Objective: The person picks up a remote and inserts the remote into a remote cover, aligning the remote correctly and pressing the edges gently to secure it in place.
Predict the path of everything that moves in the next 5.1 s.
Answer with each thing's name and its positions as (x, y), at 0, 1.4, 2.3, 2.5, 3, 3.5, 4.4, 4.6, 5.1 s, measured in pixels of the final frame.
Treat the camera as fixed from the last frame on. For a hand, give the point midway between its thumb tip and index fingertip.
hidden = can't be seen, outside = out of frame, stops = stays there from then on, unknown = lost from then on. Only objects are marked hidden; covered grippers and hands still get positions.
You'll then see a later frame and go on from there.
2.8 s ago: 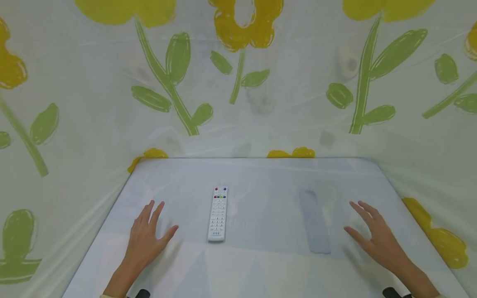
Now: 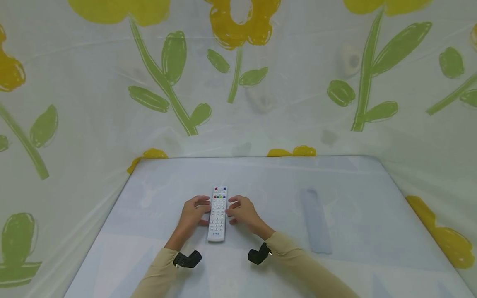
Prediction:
white remote control: (218, 214) (215, 218) (221, 210) (223, 209) (230, 205) (238, 201) (252, 199) (254, 199) (260, 199)
left hand: (208, 203) (206, 211) (212, 203) (213, 202) (219, 198) (228, 194) (243, 196) (246, 196) (253, 197)
right hand: (225, 207) (221, 212) (227, 204) (229, 202) (236, 198) (243, 195) (258, 192) (260, 193) (267, 192)

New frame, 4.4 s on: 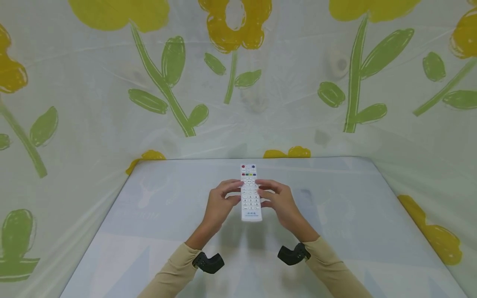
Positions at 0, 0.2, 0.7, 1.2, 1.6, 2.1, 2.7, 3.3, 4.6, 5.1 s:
white remote control: (250, 192) (252, 191) (258, 191) (267, 189) (266, 180) (270, 179) (279, 180) (294, 178) (303, 173) (306, 174)
left hand: (241, 189) (244, 189) (251, 189) (257, 189) (261, 186) (264, 181) (273, 180) (286, 173) (297, 169) (299, 169)
right hand: (256, 186) (258, 186) (264, 185) (272, 183) (273, 182) (278, 181) (287, 182) (302, 177) (310, 170) (313, 170)

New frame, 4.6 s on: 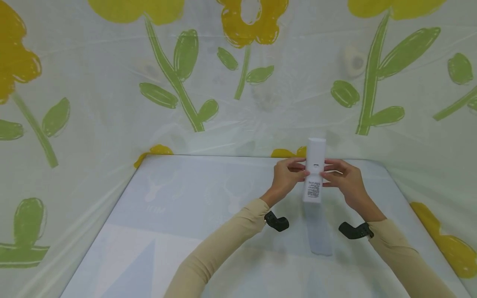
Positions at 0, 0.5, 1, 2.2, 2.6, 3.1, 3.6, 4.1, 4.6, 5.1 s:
white remote control: (315, 171) (316, 172) (315, 173) (319, 180) (320, 180) (321, 181) (323, 181) (323, 181) (322, 181) (318, 183)
left hand: (308, 166) (310, 167) (309, 169) (314, 178) (314, 180) (315, 183) (314, 195) (311, 205) (308, 204) (310, 201)
right hand: (321, 168) (324, 168) (322, 170) (325, 177) (323, 177) (321, 177) (323, 178) (325, 178) (324, 178) (319, 180)

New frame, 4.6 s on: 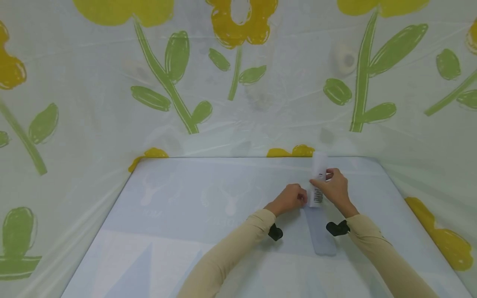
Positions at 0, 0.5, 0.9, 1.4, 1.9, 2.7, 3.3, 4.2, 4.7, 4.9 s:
white remote control: (317, 180) (314, 181) (310, 183) (316, 184) (318, 183) (301, 168) (293, 159) (272, 153) (261, 149) (257, 148)
translucent remote cover: (319, 223) (318, 224) (316, 225) (317, 226) (314, 225) (297, 211) (288, 202) (273, 198) (259, 196) (255, 194)
left hand: (304, 203) (305, 199) (306, 196) (309, 201) (310, 197) (293, 182) (284, 173) (265, 169) (250, 164) (246, 163)
right hand: (319, 176) (315, 178) (314, 182) (320, 185) (322, 183) (308, 179) (301, 173) (280, 164) (267, 162) (264, 160)

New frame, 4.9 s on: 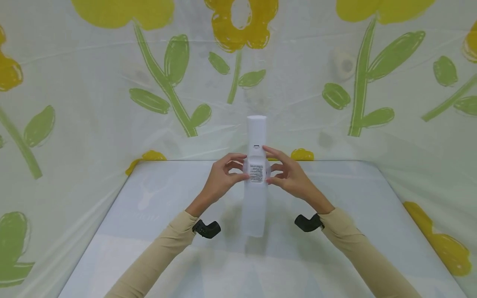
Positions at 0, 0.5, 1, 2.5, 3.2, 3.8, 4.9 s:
white remote control: (256, 151) (252, 153) (252, 152) (253, 156) (254, 158) stops

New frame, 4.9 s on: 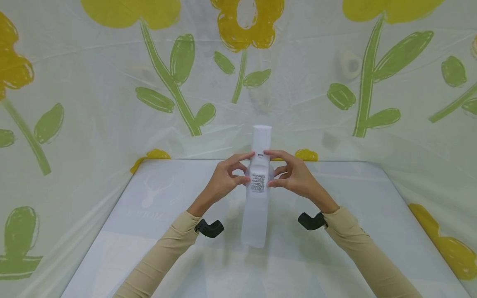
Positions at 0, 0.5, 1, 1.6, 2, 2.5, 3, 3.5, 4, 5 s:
white remote control: (260, 161) (260, 162) (259, 163) (259, 164) (259, 164) (259, 166) (258, 167) (258, 168) (258, 169) (260, 172)

